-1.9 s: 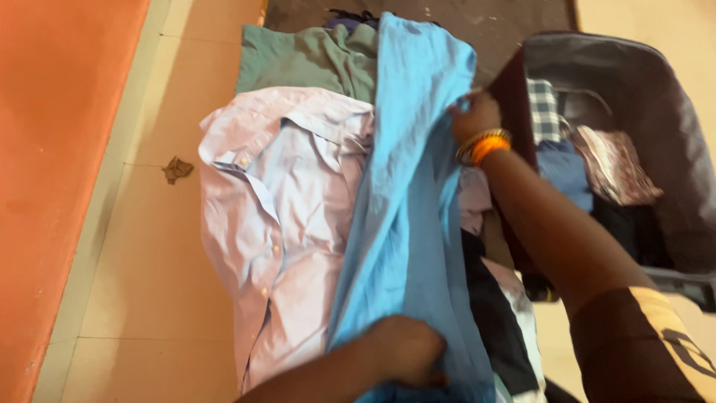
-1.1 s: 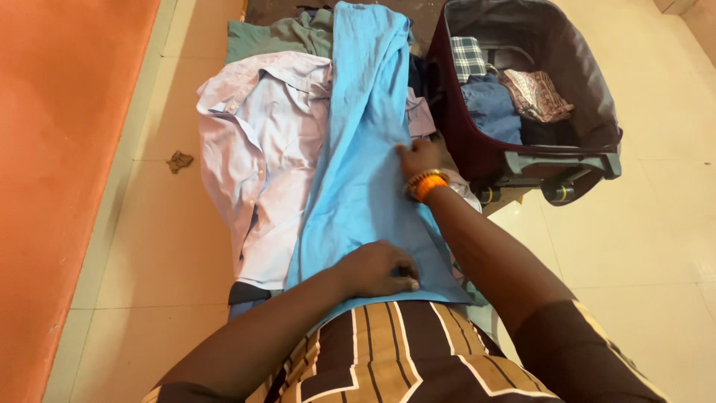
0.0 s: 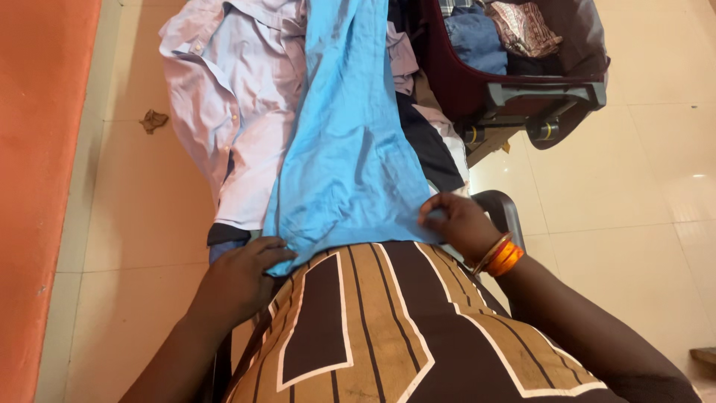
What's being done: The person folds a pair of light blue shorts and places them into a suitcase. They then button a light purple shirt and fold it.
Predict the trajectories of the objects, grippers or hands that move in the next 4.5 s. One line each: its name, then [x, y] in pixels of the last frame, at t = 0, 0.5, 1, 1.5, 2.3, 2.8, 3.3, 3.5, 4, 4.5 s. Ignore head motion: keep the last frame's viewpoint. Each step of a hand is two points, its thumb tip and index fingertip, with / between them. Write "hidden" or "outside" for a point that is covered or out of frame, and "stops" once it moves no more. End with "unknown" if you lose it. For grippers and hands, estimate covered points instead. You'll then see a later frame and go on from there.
light blue shorts: [349, 123] [361, 112] [358, 112] [350, 108] [352, 98] [355, 119] [353, 112] [355, 107] [352, 113] [350, 111]
left hand: [275, 277]/[292, 252] [279, 272]/[294, 245] [271, 246]/[283, 228] [288, 130]/[287, 132] [283, 194]/[298, 170] [276, 219]/[287, 203] [285, 126]/[293, 117] [293, 146]/[281, 100] [281, 156]/[260, 117] [290, 180]/[302, 154]
right hand: [419, 220]/[423, 215] [470, 233]/[466, 225] [477, 248]/[461, 226] [439, 123]/[440, 126] [441, 180]/[429, 166] [459, 206]/[444, 193] [440, 130]/[428, 134] [434, 144]/[434, 125] [434, 153]/[451, 129] [432, 179]/[414, 153]

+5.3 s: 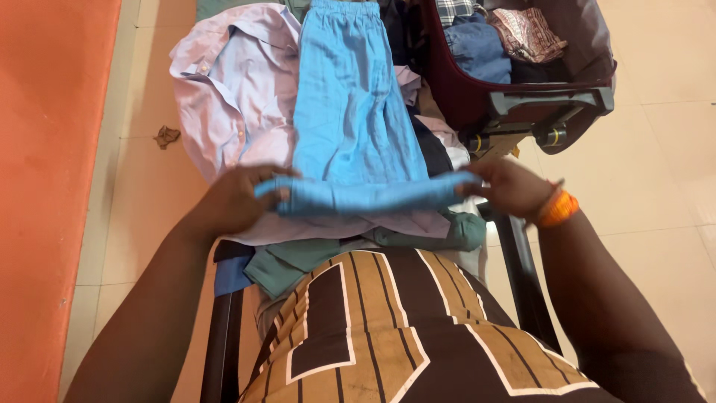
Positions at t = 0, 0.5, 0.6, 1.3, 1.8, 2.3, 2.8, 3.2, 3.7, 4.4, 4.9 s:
light blue shorts: [356, 140] [353, 122] [350, 122] [355, 121] [353, 152] [347, 184] [350, 173] [359, 186] [363, 212] [362, 196] [378, 165]
left hand: [286, 195]/[290, 179] [288, 156]/[281, 136] [282, 162]/[272, 135] [294, 186]/[309, 155] [288, 185]/[293, 180] [282, 162]/[278, 171] [315, 226]/[322, 180] [305, 206]/[309, 176] [304, 185]/[289, 160] [337, 206]/[344, 176] [315, 166]/[315, 156]
right hand: [457, 190]/[449, 182] [438, 146]/[437, 133] [437, 150]/[443, 126] [430, 176]/[414, 158] [450, 186]/[436, 174] [424, 166]/[428, 163] [405, 215]/[393, 184] [422, 195]/[420, 188] [417, 181]/[422, 161] [381, 245]/[374, 181] [410, 148]/[389, 137]

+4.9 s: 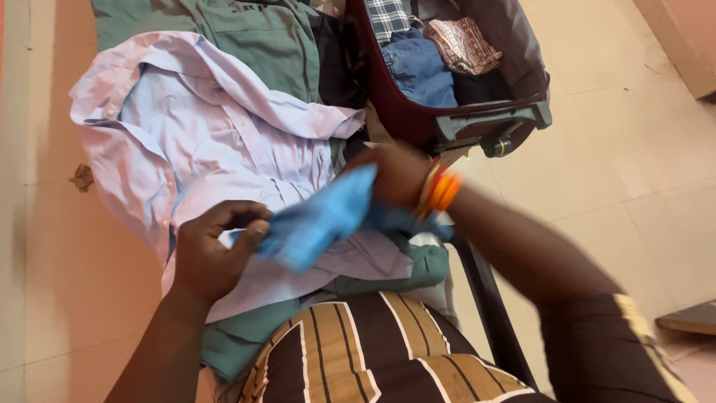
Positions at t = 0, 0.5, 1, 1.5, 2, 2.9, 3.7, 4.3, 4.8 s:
light blue shorts: [330, 215] [489, 2] [442, 97] [435, 99] [443, 101] stops
light purple button-up shirt: [229, 151] [229, 151] [229, 151] [229, 151] [229, 151] [230, 184] [213, 199] [225, 192] [223, 195]
left hand: [263, 226]/[262, 213] [264, 229]/[256, 214] [271, 232]/[265, 220] [275, 232]/[266, 220] [292, 245]/[279, 221] [152, 257]/[153, 258] [298, 257]/[299, 239] [291, 265]/[282, 265] [304, 244]/[300, 246]
right hand: [362, 189]/[339, 180] [514, 10]/[522, 1] [454, 93]/[452, 100] [428, 122]/[445, 105] [348, 238]/[348, 222] [341, 218]/[347, 214] [324, 235]/[334, 219] [322, 227]/[318, 233] [316, 224]/[316, 226]

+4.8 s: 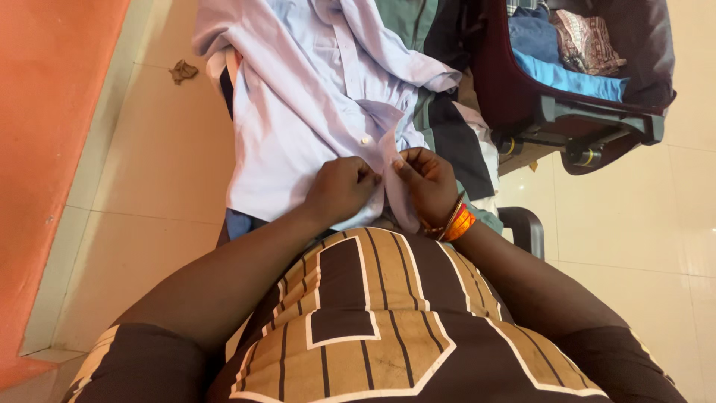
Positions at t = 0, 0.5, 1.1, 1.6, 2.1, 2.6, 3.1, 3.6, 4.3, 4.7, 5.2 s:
left hand: [377, 177]/[370, 180] [378, 170]/[374, 176] [376, 170]/[376, 178] [378, 172]/[375, 177] [374, 170]/[375, 172] [373, 175]/[372, 176] [377, 183]/[373, 185] [372, 184]/[366, 168] [374, 178]/[370, 165] [375, 180]/[368, 164] [370, 202]/[363, 178]
right hand: [397, 161]/[393, 164] [392, 169]/[399, 160] [387, 179]/[390, 170] [385, 179]/[387, 172] [395, 173]/[381, 173] [382, 180]/[382, 178] [379, 184]/[384, 182] [375, 193]/[378, 185] [381, 181]/[383, 178] [381, 185]/[387, 179] [386, 163]/[389, 168]

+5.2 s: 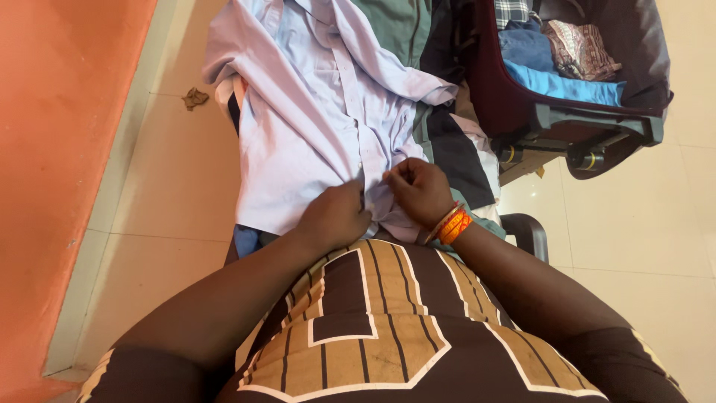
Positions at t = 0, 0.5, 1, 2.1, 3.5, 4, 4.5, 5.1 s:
left hand: [372, 213]/[365, 191] [365, 175]/[363, 166] [366, 168]/[360, 158] [377, 164]/[375, 159] [374, 167]/[370, 160] [376, 170]/[370, 157] [378, 175]/[371, 160] [335, 170]/[343, 165]
right hand: [386, 176]/[390, 180] [366, 193]/[379, 188] [392, 165]/[393, 167] [388, 170]/[384, 165] [378, 178]/[379, 169] [381, 176]/[378, 174] [386, 174]/[382, 169] [369, 194]/[383, 167]

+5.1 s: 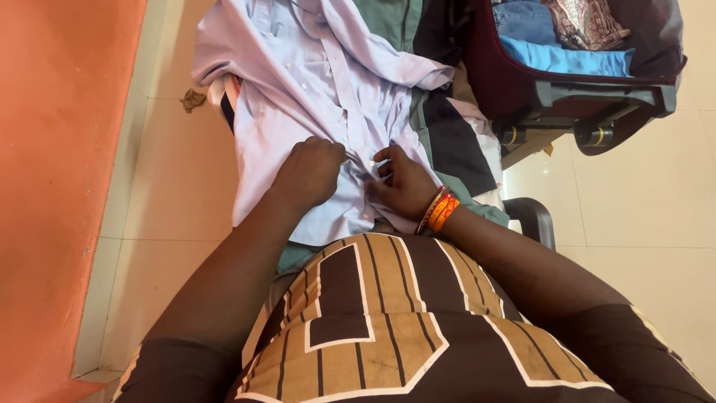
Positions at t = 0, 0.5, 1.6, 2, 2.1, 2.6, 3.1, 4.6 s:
left hand: [330, 165]/[337, 160] [338, 195]/[329, 195] [354, 152]/[349, 150] [358, 147]/[353, 147] [358, 147]/[354, 149] [358, 153]/[357, 153] [359, 152]/[361, 154] [362, 160]/[355, 154]
right hand: [365, 187]/[378, 159] [371, 198]/[372, 185] [376, 149]/[371, 149] [370, 151]/[370, 147] [367, 154]/[364, 151] [375, 156]/[369, 155] [377, 155]/[371, 154] [359, 174]/[367, 144]

